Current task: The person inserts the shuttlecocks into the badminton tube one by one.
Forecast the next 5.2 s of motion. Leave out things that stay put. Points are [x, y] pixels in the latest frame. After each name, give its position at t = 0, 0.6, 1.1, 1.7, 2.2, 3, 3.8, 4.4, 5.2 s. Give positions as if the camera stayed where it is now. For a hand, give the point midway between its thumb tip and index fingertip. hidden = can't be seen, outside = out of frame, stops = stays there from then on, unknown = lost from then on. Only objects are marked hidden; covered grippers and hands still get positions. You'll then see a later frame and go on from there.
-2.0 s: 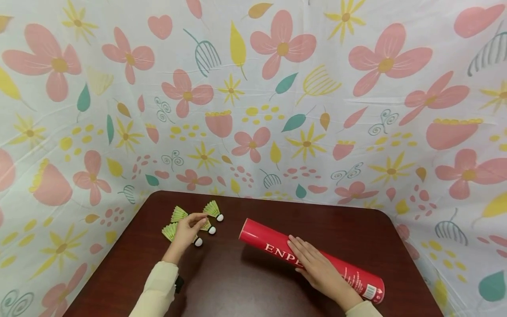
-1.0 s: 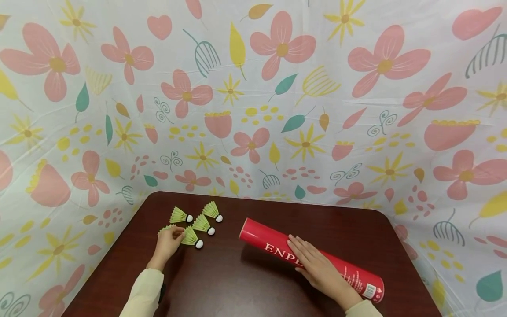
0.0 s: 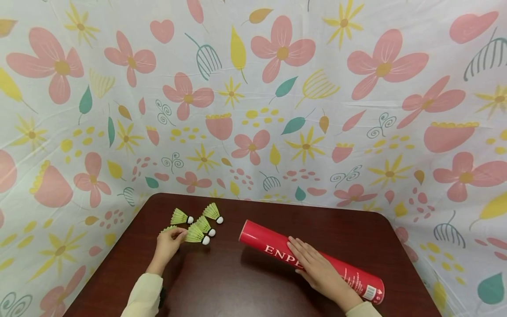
yellow shuttlecock: [197, 236] [208, 226] [220, 221] [233, 224] [236, 228] hidden hidden hidden hidden
left hand: [195, 232] [206, 223] [219, 218] [233, 222] [240, 228] [245, 234] [241, 231] [209, 217] [206, 224]

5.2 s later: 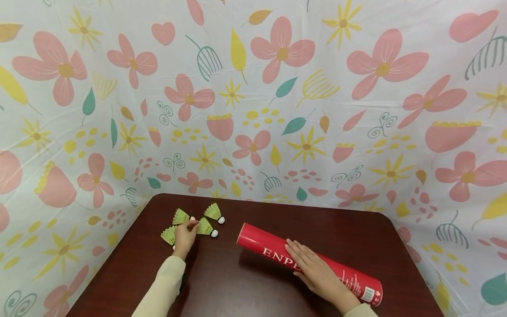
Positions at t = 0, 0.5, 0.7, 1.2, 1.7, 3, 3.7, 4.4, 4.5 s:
yellow shuttlecock: [207, 228] [208, 228] [209, 228] [216, 224] [223, 223] [236, 230] hidden hidden hidden
left hand: [207, 224] [209, 224] [210, 224] [215, 220] [221, 220] [241, 230] [247, 233] [237, 229] [233, 228]

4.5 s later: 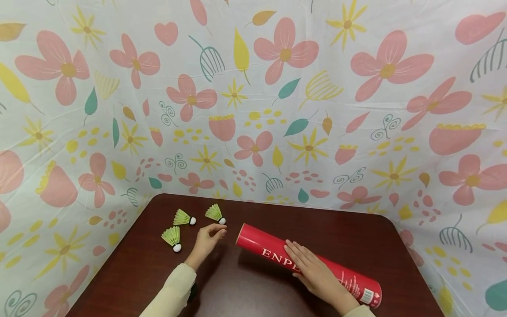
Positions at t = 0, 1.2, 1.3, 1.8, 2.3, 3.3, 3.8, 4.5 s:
yellow shuttlecock: [215, 214] [217, 215] [217, 216] [217, 219] [217, 220] [222, 223] [230, 226] [237, 232]
left hand: [234, 229] [217, 212] [217, 214] [217, 218] [217, 221] [221, 222] [230, 227] [242, 234]

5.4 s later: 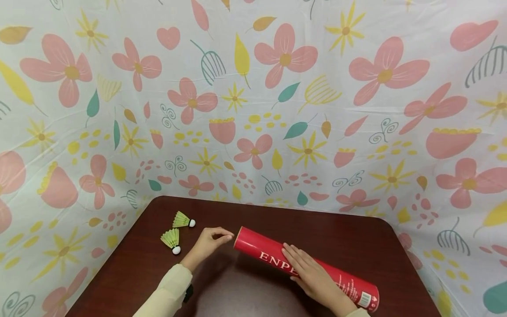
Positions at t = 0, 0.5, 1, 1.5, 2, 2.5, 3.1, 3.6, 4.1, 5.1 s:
yellow shuttlecock: [172, 240] [172, 240] [172, 240] [176, 241] [184, 236] [201, 232] [215, 228] [225, 228] [230, 232] [233, 233]
left hand: [240, 237] [211, 228] [178, 232] [178, 235] [185, 232] [200, 230] [214, 227] [223, 227] [233, 232] [237, 236]

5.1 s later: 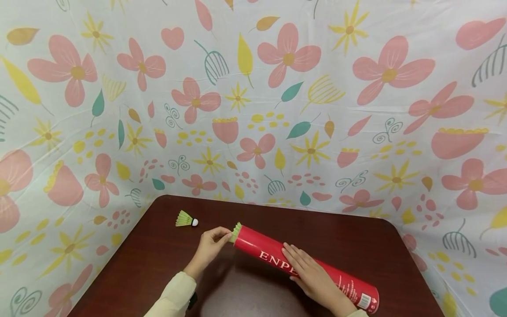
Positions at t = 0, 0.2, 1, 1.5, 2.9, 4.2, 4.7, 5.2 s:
yellow shuttlecock: [186, 219] [186, 219] [186, 219] [186, 219] [188, 222] [207, 221] [219, 223] [229, 229]
left hand: [240, 235] [243, 236] [244, 237] [226, 228] [187, 225] [205, 225] [217, 227] [228, 232]

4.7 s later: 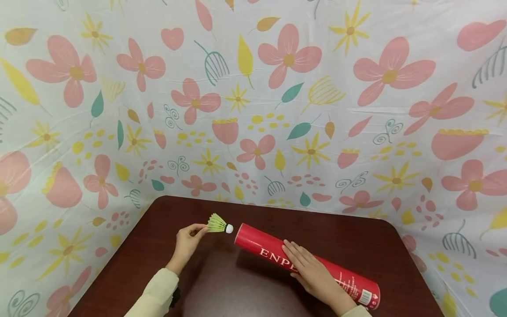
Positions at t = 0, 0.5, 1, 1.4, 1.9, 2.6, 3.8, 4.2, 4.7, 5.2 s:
red badminton tube: [307, 266] [306, 265] [305, 264] [306, 264] [308, 264] [309, 265] [309, 263] [312, 260] [314, 257] [316, 259]
yellow shuttlecock: [219, 225] [229, 230] [233, 229] [235, 228] [237, 228] [240, 230] hidden hidden hidden hidden
left hand: [216, 228] [228, 233] [236, 235] [238, 234] [240, 234] [246, 236] [237, 236] [230, 236] [227, 239] [228, 242]
right hand: [294, 261] [293, 260] [292, 259] [293, 259] [295, 258] [295, 259] [294, 257] [299, 252] stops

